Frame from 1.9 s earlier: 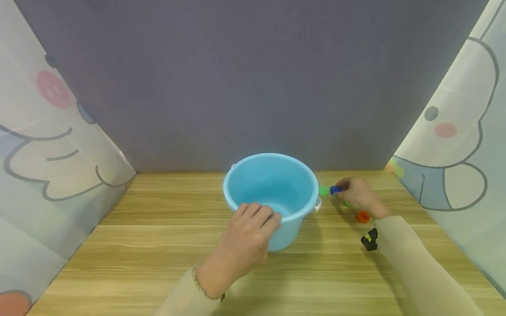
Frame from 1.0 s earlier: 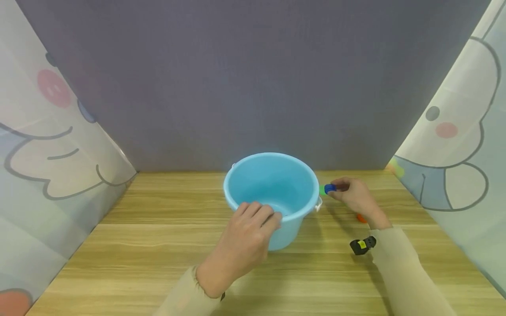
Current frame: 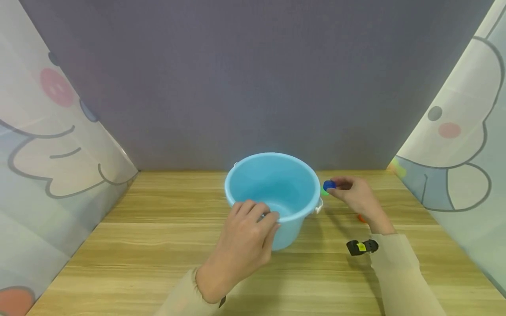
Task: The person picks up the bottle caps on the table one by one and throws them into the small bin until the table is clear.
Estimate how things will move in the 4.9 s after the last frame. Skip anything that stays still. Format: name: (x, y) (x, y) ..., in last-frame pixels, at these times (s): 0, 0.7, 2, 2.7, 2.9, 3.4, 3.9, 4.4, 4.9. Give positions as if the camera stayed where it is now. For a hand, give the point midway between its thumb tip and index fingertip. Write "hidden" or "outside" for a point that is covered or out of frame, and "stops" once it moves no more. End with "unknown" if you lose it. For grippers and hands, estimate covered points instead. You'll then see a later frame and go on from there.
blue bottle cap: (329, 185) (327, 182) (328, 173) (325, 171) (324, 171) (320, 171) (313, 172) (306, 170) (296, 171)
right hand: (333, 187) (331, 184) (332, 174) (328, 172) (327, 172) (323, 173) (315, 174) (308, 171) (299, 173)

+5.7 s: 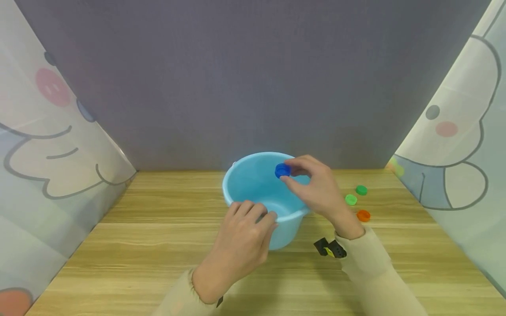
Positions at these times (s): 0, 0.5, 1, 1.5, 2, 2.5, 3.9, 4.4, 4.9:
right hand: (284, 172) (282, 172) (285, 174) (295, 174) (305, 175) (313, 171) (323, 165) (324, 164) (324, 169)

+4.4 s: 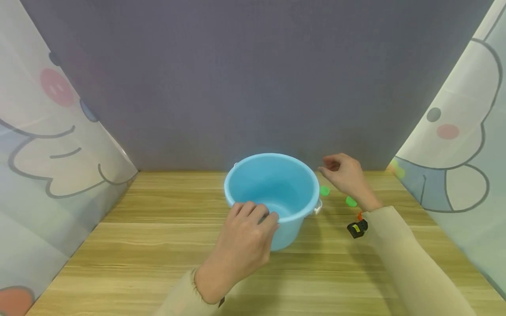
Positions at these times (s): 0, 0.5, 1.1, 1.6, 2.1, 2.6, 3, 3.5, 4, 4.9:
right hand: (325, 165) (325, 170) (325, 177) (325, 185) (327, 190) (328, 193) (328, 194) (326, 192) stops

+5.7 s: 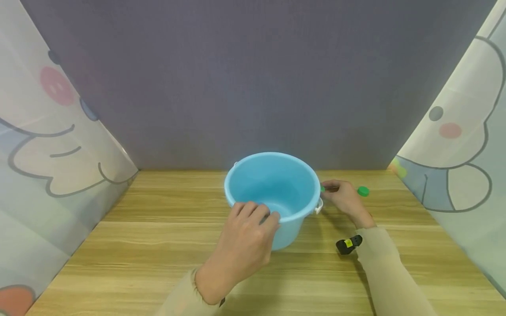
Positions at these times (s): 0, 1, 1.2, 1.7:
light green bottle cap: (323, 189) (323, 183) (323, 181) (323, 177)
right hand: (322, 191) (324, 184) (324, 183) (326, 178)

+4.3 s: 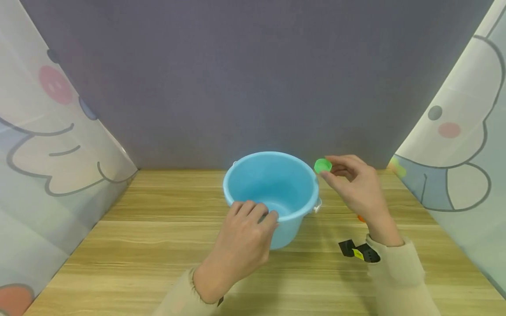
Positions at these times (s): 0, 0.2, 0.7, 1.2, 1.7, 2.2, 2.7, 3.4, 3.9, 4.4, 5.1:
light green bottle cap: hidden (320, 166) (314, 168) (305, 171) (295, 176) (288, 180) hidden hidden hidden hidden hidden

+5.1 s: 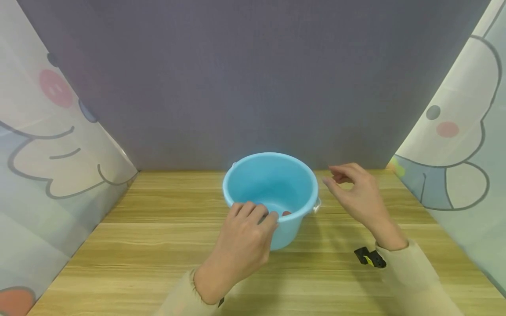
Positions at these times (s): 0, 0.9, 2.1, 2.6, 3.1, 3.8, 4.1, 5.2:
right hand: (330, 176) (337, 183) (352, 180) (353, 184) (354, 190) (355, 198) stops

